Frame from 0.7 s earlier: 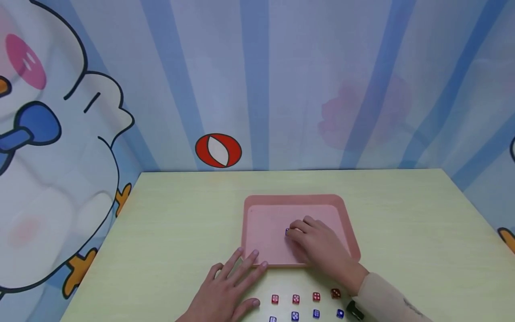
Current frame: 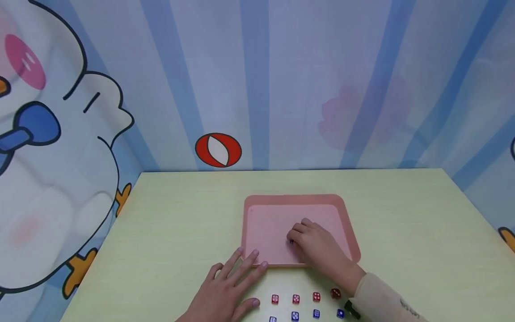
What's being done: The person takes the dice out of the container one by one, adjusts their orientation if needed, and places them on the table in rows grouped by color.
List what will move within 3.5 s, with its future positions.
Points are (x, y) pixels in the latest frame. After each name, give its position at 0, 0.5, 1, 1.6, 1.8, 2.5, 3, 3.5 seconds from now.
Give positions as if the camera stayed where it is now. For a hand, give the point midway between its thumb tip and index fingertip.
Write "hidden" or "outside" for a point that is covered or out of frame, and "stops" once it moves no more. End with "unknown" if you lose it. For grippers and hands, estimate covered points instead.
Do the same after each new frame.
blue die: (291, 241) (291, 240) (296, 239) (319, 258) (326, 265) (362, 290) (361, 314) (361, 313)
right hand: (288, 235) (288, 233) (291, 233) (309, 252) (316, 258) (348, 281) (340, 305) (339, 303)

